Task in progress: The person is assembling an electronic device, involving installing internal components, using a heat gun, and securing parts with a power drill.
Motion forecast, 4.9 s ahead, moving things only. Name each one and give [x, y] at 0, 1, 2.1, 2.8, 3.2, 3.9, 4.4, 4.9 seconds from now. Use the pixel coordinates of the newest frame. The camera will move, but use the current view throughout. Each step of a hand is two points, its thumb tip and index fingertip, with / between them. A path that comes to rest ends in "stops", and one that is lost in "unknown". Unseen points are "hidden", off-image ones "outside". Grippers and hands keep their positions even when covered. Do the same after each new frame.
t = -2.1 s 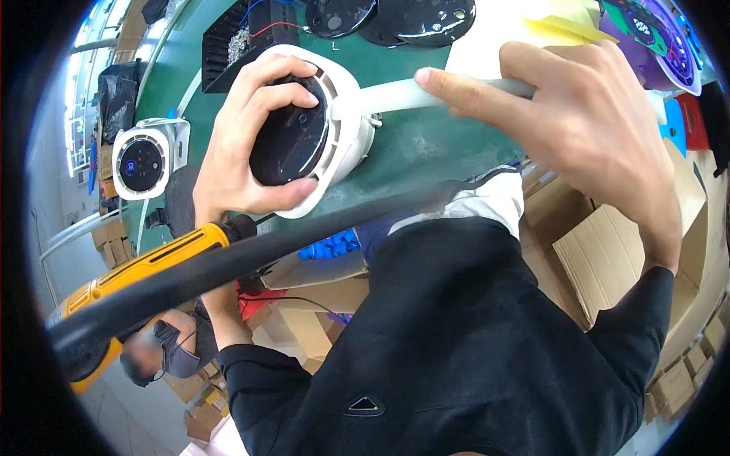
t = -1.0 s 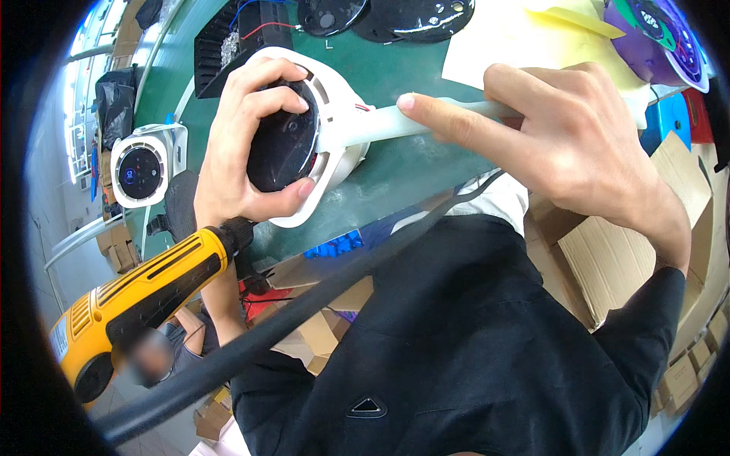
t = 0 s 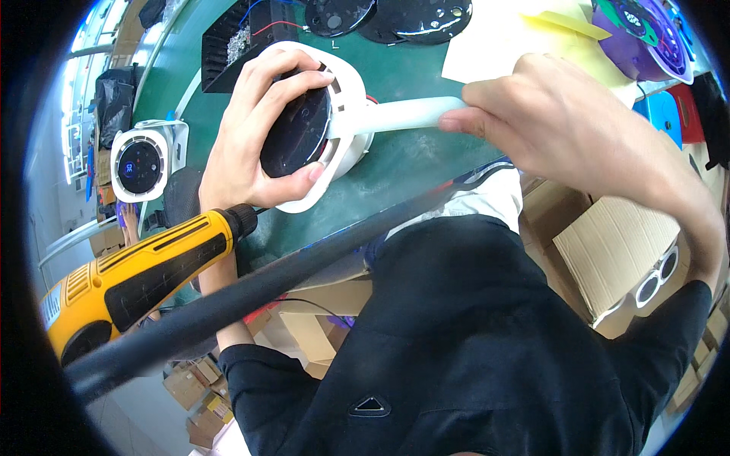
white plastic device housing: [316, 123] [310, 127] [309, 125] [307, 123] [303, 123] [309, 118] [298, 113] [286, 131]
round glossy black cover: [297, 128] [287, 136] [284, 132] [288, 130] [284, 133] [296, 129] [285, 114] [249, 97]
translucent white stick: [433, 112] [434, 100] [426, 67] [430, 86] [425, 84] [420, 77] [425, 94] [386, 31]
left hand: [316, 172]/[322, 82] [301, 184]/[315, 101] [302, 176]/[306, 83] [299, 171]/[308, 80] [296, 176]/[308, 82] [324, 167]/[311, 77] [302, 165]/[296, 64] [255, 134]/[248, 50]
right hand: [459, 125]/[491, 118] [467, 112]/[482, 103] [442, 64]/[509, 84] [454, 91]/[489, 96] [441, 88]/[463, 85] [449, 79]/[483, 95] [449, 97]/[464, 91] [417, 65]/[425, 82]

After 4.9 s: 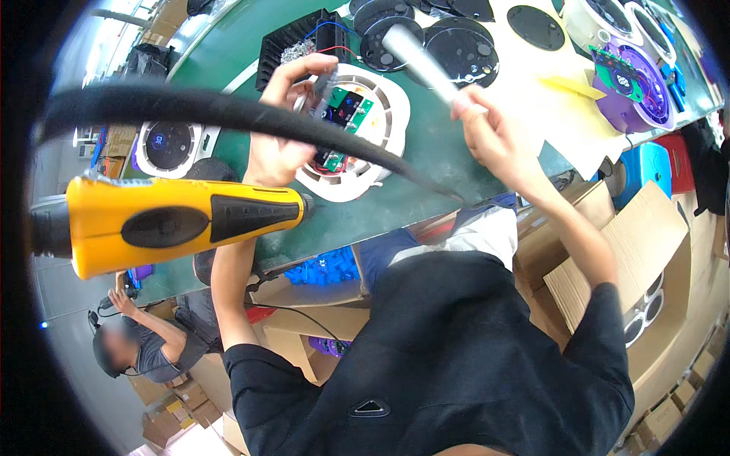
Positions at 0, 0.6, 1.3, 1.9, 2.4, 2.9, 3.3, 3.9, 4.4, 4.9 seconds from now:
translucent white stick: [435, 75] [469, 85] [488, 115] stops
yellow and black power drill: [177, 219] [177, 219] [316, 42] outside [321, 44] outside outside outside [292, 39] [303, 37]
left hand: [321, 132]/[324, 61] outside [343, 165]/[333, 114] [364, 156]/[323, 110] [360, 157]/[320, 113] [367, 153]/[326, 107] [347, 142]/[325, 111] [286, 56]/[281, 45] [366, 130]/[323, 68] [375, 129]/[330, 65]
right hand: [456, 107]/[457, 123] [495, 95]/[488, 62] unknown

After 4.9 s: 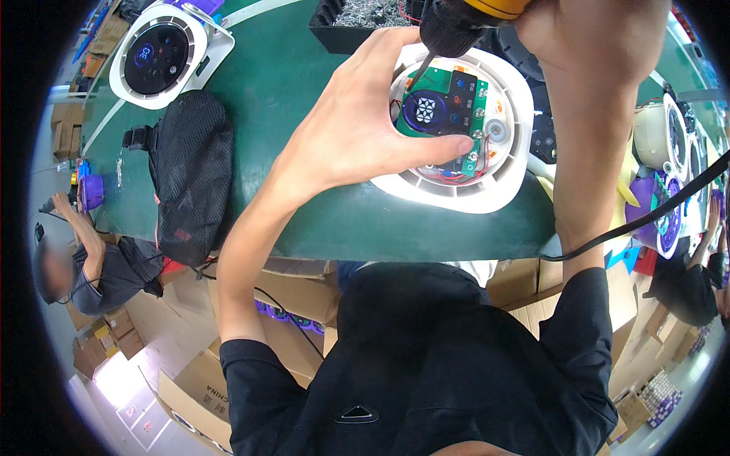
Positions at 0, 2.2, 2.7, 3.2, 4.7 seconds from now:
yellow and black power drill: [477, 14] hidden hidden [674, 125] [408, 128]
green circuit board with display: [445, 119] [445, 119] [445, 119] [450, 119] [468, 107]
left hand: [456, 148]/[429, 43] [421, 94]/[414, 81] [431, 103]/[439, 49] [439, 161]/[458, 71] [464, 144]/outside

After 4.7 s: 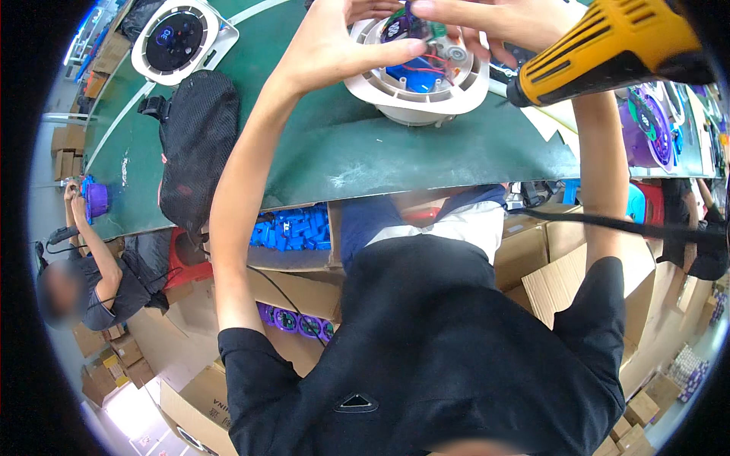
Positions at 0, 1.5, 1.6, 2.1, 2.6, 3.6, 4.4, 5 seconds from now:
green circuit board with display: [415, 27] [417, 20] [420, 21] [427, 26] [434, 32] [434, 34] [436, 37] [433, 41]
left hand: [418, 52]/outside [385, 52]/[378, 46] [390, 52]/[385, 45] [384, 47]/[385, 47] [402, 59]/[397, 52] [395, 58]/[393, 47] [391, 62]/[388, 54] [382, 61]/[380, 54]
right hand: [408, 13]/[418, 8] [391, 51]/[409, 18] [389, 54]/[399, 21] [401, 56]/[383, 18] outside [464, 20]/[485, 60] [459, 28]/[468, 60] [461, 35]/[480, 63]

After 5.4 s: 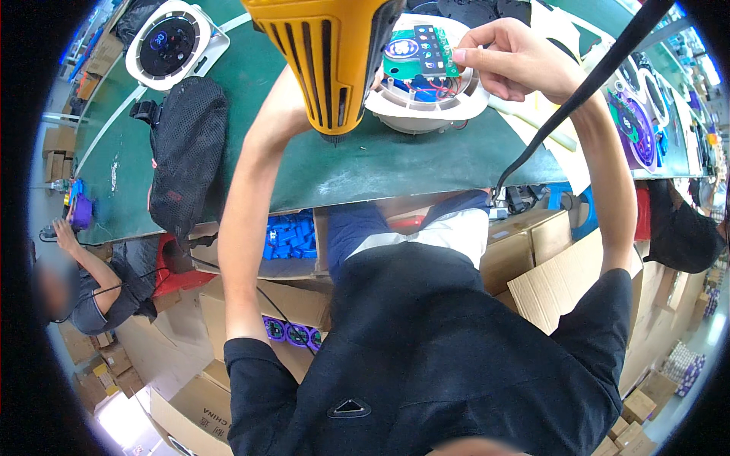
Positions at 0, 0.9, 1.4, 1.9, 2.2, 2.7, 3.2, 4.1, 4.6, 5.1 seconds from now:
green circuit board with display: [419, 54] [416, 68] [417, 67] [424, 71] [424, 70] [424, 69] [423, 68] [424, 67] [424, 67] [431, 69]
left hand: [361, 72]/[362, 66] [358, 90]/[358, 78] [360, 92]/[359, 78] [367, 89]/[365, 78] stops
right hand: [452, 58]/[460, 74] [451, 51]/[450, 83] [444, 46]/[453, 83] [445, 42]/[452, 79] [444, 42]/[453, 79] [444, 41]/[453, 79] stops

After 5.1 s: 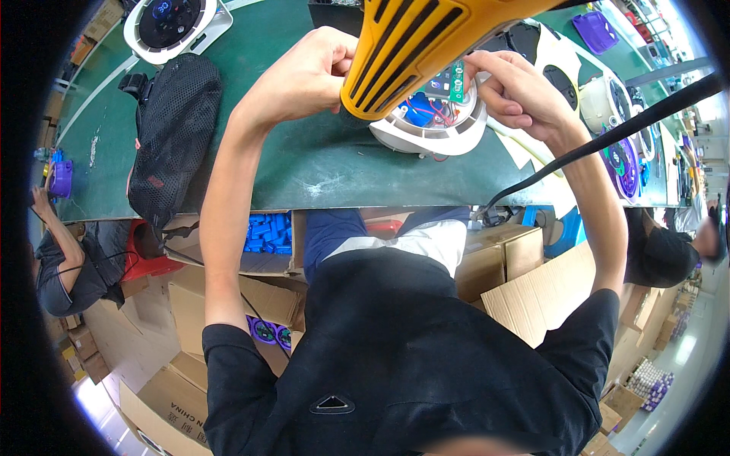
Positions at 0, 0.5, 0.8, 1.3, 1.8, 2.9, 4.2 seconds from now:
green circuit board with display: [440, 82] [441, 82] [440, 83] [441, 83] [452, 86] [410, 62] [420, 56]
left hand: [376, 92]/[375, 80] [377, 92]/[375, 80] [379, 93]/[375, 80] [382, 90]/[377, 76] [382, 84]/[373, 74] [349, 64]/[363, 63] [377, 84]/[382, 68]
right hand: [464, 54]/[459, 89] [463, 52]/[462, 91] [463, 53]/[463, 92] [460, 55]/[467, 94] [433, 107]/[434, 45] [455, 69]/[453, 51] [460, 57]/[454, 41]

